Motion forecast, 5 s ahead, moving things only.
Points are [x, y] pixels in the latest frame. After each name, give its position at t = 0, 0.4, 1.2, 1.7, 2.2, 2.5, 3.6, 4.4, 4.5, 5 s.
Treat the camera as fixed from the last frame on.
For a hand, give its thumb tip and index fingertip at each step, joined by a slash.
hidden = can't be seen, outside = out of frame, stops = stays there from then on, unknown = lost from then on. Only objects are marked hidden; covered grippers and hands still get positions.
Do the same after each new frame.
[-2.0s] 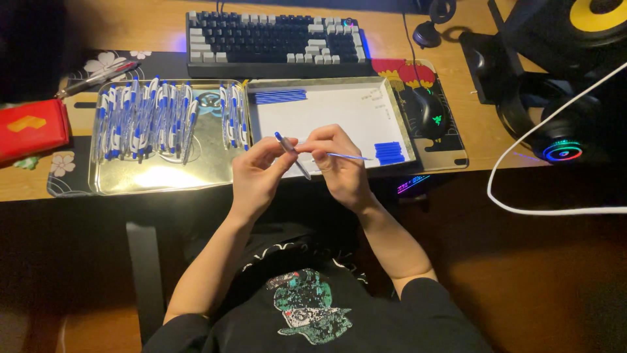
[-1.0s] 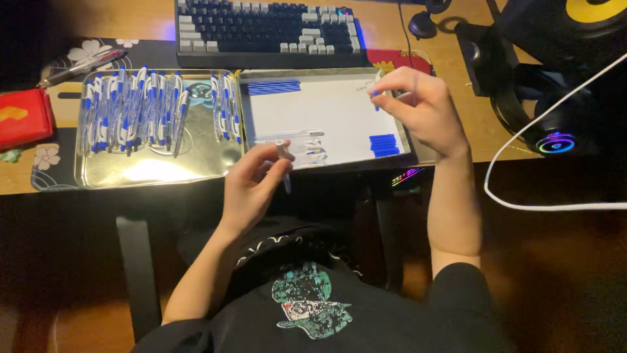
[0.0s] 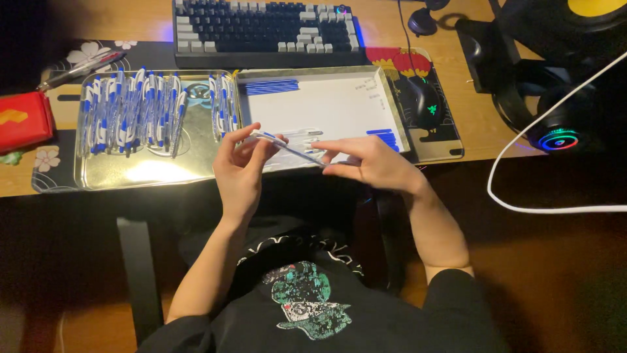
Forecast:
thin blue rod tool: [358, 124] [353, 134] [314, 128] [333, 117] [362, 66] [366, 74] [305, 129] [327, 89] [330, 85] [340, 66]
clear pen with white clip: [289, 148] [311, 143] [284, 139] [277, 137] [277, 137] [277, 137] hidden hidden hidden hidden
blue ink refill: hidden hidden [323, 183] [294, 153] [308, 155] [312, 158] [276, 149] [262, 94] [268, 94] [268, 94]
left hand: [269, 141]/[259, 124] [304, 169]/[309, 164] [314, 202]/[316, 204] [295, 183]/[301, 183] [302, 185]/[308, 188] [303, 188]/[310, 191] [295, 181]/[309, 178] [291, 181]/[309, 190] [282, 175]/[299, 176] [212, 123]/[204, 130]
right hand: [326, 173]/[313, 147] [309, 149]/[307, 138] [298, 140]/[297, 128] [302, 133]/[290, 131] [367, 80]/[370, 79] [380, 79]/[381, 82] [281, 154]/[275, 151] [277, 91]/[282, 90] [281, 85]/[286, 88] [344, 74]/[335, 79]

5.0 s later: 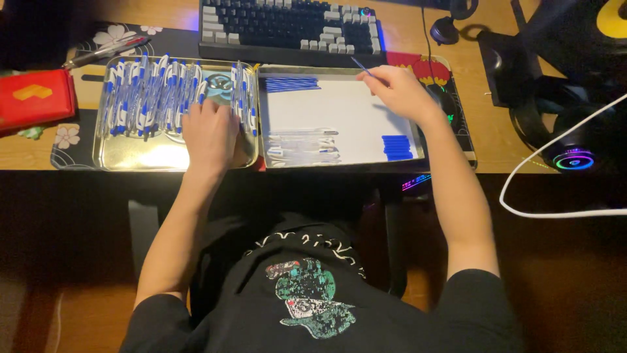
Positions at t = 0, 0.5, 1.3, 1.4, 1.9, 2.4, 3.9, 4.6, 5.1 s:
thin blue rod tool: [364, 69] [365, 67] [348, 114] [361, 127] [341, 180] [335, 185] [406, 159] [401, 132] [346, 188]
clear pen with white clip: [234, 98] [221, 90] [302, 166] [294, 159] [297, 151] [294, 157] [331, 179] [301, 181] [303, 174]
blue pen clicker: hidden hidden [313, 138] [305, 135] [275, 141] [271, 136] [367, 160] [397, 139] [397, 138]
left hand: [232, 115]/[223, 121] [213, 98]/[212, 91] [307, 157]/[309, 146] [303, 157]/[294, 145] [302, 153]/[295, 138] [296, 153]/[287, 140] [333, 189]/[333, 181] [304, 175]/[304, 167] [287, 166]/[282, 151]
right hand: [367, 77]/[357, 81] [367, 84]/[359, 83] [338, 115]/[312, 109] [351, 124]/[327, 111] [320, 163]/[308, 157] [312, 167]/[301, 159] [368, 160]/[365, 152] [401, 151]/[399, 147] [330, 201]/[321, 181]

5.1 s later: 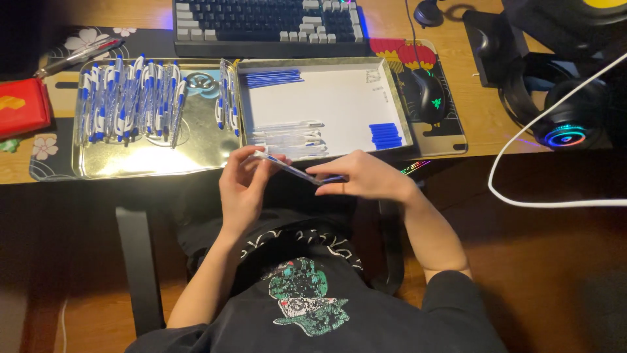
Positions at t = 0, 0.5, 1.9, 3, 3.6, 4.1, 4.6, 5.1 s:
thin blue rod tool: [333, 179] [347, 127] [335, 100] hidden hidden [417, 56] hidden hidden
clear pen with white clip: [289, 169] [304, 146] [277, 127] [277, 127] [277, 127] [277, 127] hidden hidden
blue ink refill: hidden hidden [294, 145] [297, 132] [266, 97] [275, 89] stops
left hand: [271, 161]/[265, 147] [297, 174]/[301, 169] [294, 170]/[298, 169] [291, 167]/[300, 167] [280, 164]/[297, 161] [259, 158]/[280, 157] [194, 114]/[198, 109] [201, 125]/[195, 112]
right hand: [318, 194]/[308, 175] [303, 146]/[301, 133] [302, 118]/[294, 113] [320, 114]/[312, 111] [282, 96]/[284, 92] [420, 63]/[422, 61] [413, 89]/[427, 70] [410, 94]/[423, 76]

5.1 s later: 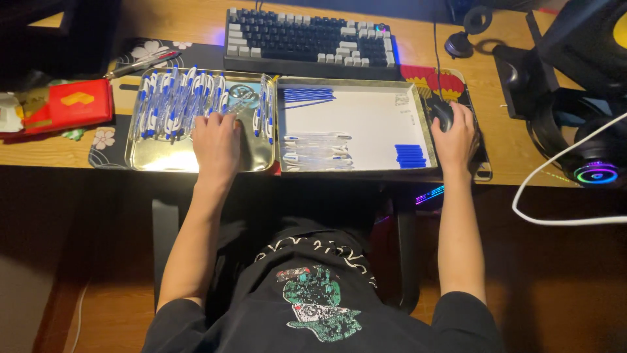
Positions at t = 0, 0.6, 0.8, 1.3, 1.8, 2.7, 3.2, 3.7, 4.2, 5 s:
thin blue rod tool: hidden hidden hidden hidden hidden [455, 158] [434, 153] [360, 200] [360, 180] [392, 175]
clear pen with white clip: [221, 108] [218, 106] [224, 107] [233, 101] [238, 100] [237, 106] [304, 140] [313, 166] [316, 170] [326, 182]
blue pen clicker: hidden hidden hidden [244, 77] [248, 78] [245, 86] [306, 127] [293, 143] [296, 160] [346, 178]
left hand: [238, 131]/[234, 119] [223, 130]/[223, 120] [220, 130]/[222, 115] [219, 125]/[223, 101] [227, 123]/[230, 102] [235, 120]/[233, 107] [304, 151]/[302, 141] [319, 164]/[313, 151] [320, 172]/[315, 161] [332, 187]/[335, 178]
right hand: [436, 119]/[451, 103] [433, 134]/[464, 106] [436, 122]/[460, 98] [441, 130]/[464, 105] [435, 119]/[453, 99] [462, 166]/[468, 165] [415, 151]/[422, 152] [332, 181]/[327, 180] [338, 173]/[332, 173] [354, 172]/[352, 170]

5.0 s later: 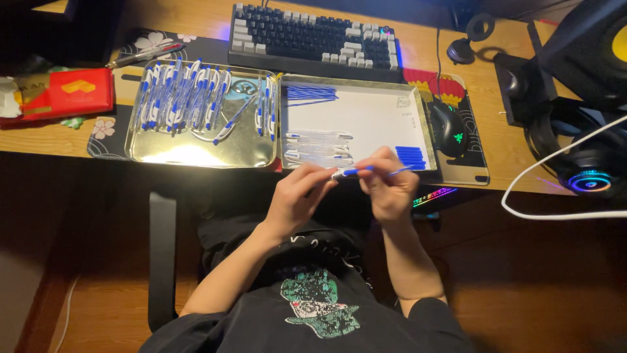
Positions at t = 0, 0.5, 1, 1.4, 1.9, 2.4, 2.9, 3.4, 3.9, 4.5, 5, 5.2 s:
thin blue rod tool: [395, 172] [426, 133] [438, 130] [416, 137] [401, 138] [379, 138] [346, 136] [320, 134] [393, 87] [404, 93] [405, 94] [409, 97]
clear pen with white clip: [331, 176] [302, 159] [296, 158] [295, 157] [319, 169] [342, 142] [334, 102] [314, 138] hidden hidden hidden hidden
blue ink refill: hidden hidden hidden hidden hidden [331, 166] [363, 199] [350, 181] [329, 144] [315, 99] [321, 102] [321, 95]
blue pen clicker: [351, 172] [413, 140] [425, 138] [410, 148] [412, 147] [412, 147] hidden hidden hidden hidden hidden hidden
left hand: [334, 183]/[338, 173] [302, 168]/[303, 162] [297, 165]/[300, 159] [295, 164]/[298, 157] [296, 163]/[296, 151] [326, 187]/[332, 184] [342, 212]/[348, 211] [332, 199]/[338, 197] [318, 176]/[322, 175] [294, 107]/[293, 111] [303, 96]/[304, 96] [299, 93]/[300, 96]
right hand: [358, 168]/[355, 166] [411, 144]/[410, 137] [421, 146]/[418, 134] [410, 161]/[411, 153] [347, 182]/[340, 170] [339, 142]/[341, 139] [337, 122]/[333, 114] [321, 149]/[324, 142] [356, 101]/[352, 96] [407, 106]/[408, 101] [404, 102]/[403, 102] [408, 102]/[409, 108]

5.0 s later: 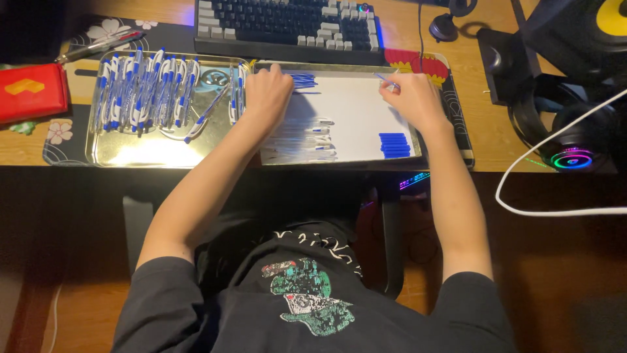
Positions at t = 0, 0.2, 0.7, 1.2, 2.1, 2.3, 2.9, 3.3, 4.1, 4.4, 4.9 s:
thin blue rod tool: [386, 80] [390, 83] hidden hidden [440, 89] [434, 98] [412, 132] [383, 179] [337, 187] [355, 174] [352, 163]
clear pen with white clip: [233, 95] [233, 95] hidden hidden [224, 108] [206, 109] [233, 142] [296, 152] [297, 147] [303, 165] [317, 166]
black computer mouse: hidden hidden hidden [430, 99] [440, 105] [439, 104] [444, 103] [451, 122] stops
left hand: [279, 86]/[281, 86] [276, 83]/[277, 87] [225, 105]/[218, 104] [226, 115]/[216, 110] [211, 97]/[212, 92] [205, 99]/[211, 97] [228, 124]/[242, 110] [293, 140]/[283, 129] [304, 150]/[287, 133] [312, 162]/[303, 144] [320, 171]/[315, 159]
right hand: [385, 89]/[384, 88] [389, 89]/[390, 94] [413, 83]/[410, 86] [418, 99]/[435, 81] [442, 97]/[446, 89] [430, 101]/[445, 89] [450, 96]/[457, 84] [356, 173]/[342, 173] [312, 175]/[303, 160] [337, 171]/[318, 166] [320, 171]/[321, 158]

